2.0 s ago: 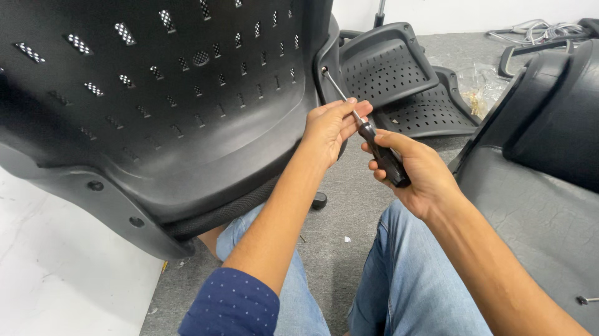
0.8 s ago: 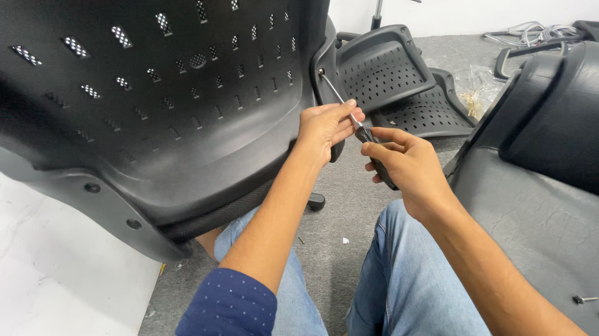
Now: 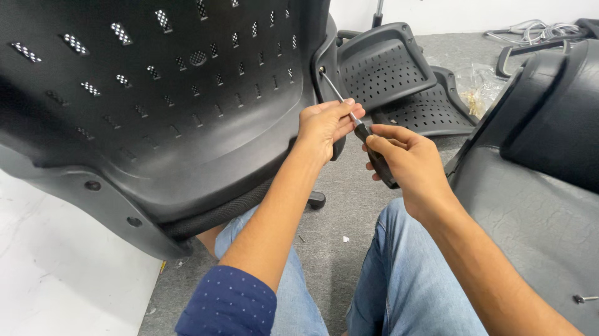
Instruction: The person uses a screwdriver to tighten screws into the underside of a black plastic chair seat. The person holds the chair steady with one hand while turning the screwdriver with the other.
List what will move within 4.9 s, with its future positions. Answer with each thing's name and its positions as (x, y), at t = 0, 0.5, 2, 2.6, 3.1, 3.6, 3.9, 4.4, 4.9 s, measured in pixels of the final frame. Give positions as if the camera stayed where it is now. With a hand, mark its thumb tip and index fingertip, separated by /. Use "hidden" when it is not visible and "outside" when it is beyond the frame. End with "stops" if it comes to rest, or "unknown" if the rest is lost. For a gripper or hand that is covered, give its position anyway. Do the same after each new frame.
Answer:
right hand: (374, 138)/(369, 130) (376, 132)/(362, 138) (373, 137)/(362, 139) (371, 147)/(369, 138) (375, 141)/(365, 138) stops

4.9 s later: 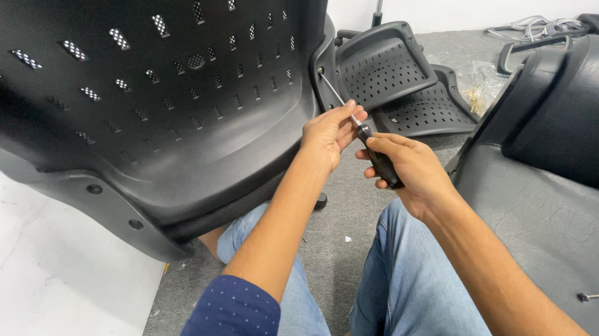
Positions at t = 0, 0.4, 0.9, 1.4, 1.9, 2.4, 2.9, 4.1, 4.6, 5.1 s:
black-handled screwdriver: (363, 133) (363, 133) (362, 133) (362, 135) (362, 133) (364, 138) (384, 169) (383, 185) (375, 199) (370, 200)
left hand: (350, 104)/(350, 107) (349, 104)/(350, 105) (349, 101)/(353, 102) (349, 106)/(350, 109) (351, 105)/(352, 108) (352, 109)/(355, 110) (343, 131)/(341, 139) (353, 146)/(327, 143) (346, 156)/(336, 152) (343, 154)/(338, 152)
right hand: (376, 140)/(365, 140) (379, 138)/(369, 142) (379, 134)/(362, 148) (376, 144)/(368, 139) (377, 144)/(369, 139) (378, 149)/(369, 143) (402, 178)/(388, 172) (407, 194)/(393, 199) (400, 209)/(385, 217) (393, 212)/(379, 216)

